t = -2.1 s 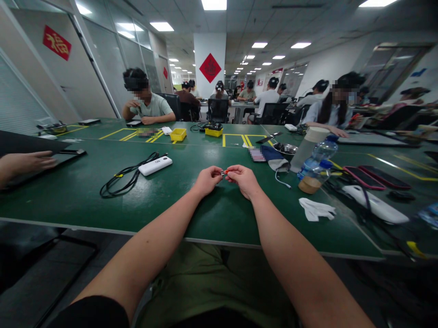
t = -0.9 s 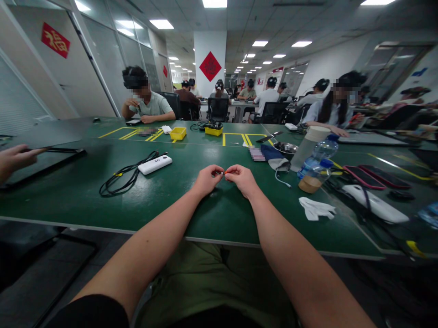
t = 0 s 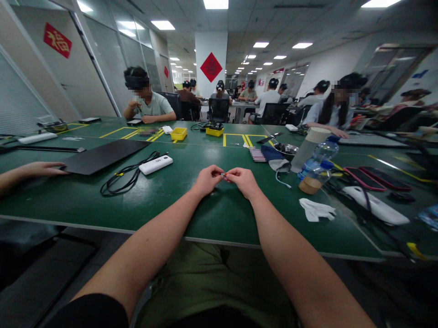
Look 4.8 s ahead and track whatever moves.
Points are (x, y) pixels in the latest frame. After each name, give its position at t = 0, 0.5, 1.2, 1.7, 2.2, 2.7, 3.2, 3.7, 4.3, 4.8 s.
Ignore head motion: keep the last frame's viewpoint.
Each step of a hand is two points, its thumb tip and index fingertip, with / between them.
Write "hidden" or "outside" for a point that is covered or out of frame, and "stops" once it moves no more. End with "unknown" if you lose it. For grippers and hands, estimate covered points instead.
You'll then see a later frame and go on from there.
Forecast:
left hand: (223, 177)/(223, 174) (222, 177)/(226, 173) (224, 175)/(226, 169) (220, 173)/(222, 174) (218, 179)/(216, 177) (179, 174)/(182, 174) (151, 167)/(157, 169) (199, 159)/(209, 167) (223, 184)/(230, 173) (224, 183)/(225, 180)
right hand: (226, 176)/(227, 175) (225, 178)/(226, 178) (225, 179)/(222, 172) (222, 179)/(225, 167) (225, 179)/(225, 171) (226, 178)/(225, 172) (226, 179)/(224, 176) (227, 178)/(224, 176) (232, 184)/(225, 178) (227, 194)/(230, 192)

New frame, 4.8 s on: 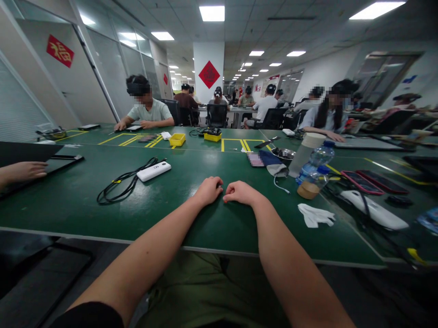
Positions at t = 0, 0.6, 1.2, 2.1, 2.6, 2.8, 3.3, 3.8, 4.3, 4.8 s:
small red plastic part: (224, 200) (226, 191) (227, 183) (226, 186) (225, 186) (225, 186) (225, 187) (226, 184) stops
right hand: (225, 200)/(229, 198) (225, 190)/(225, 191) (228, 184)/(227, 181) stops

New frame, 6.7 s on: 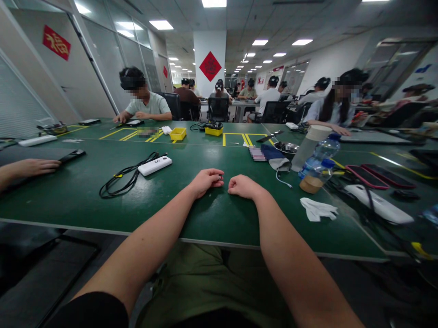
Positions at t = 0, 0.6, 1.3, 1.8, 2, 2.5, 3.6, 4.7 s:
right hand: (229, 193)/(230, 192) (229, 183)/(225, 182) (229, 175)/(229, 175) (229, 177)/(230, 175) stops

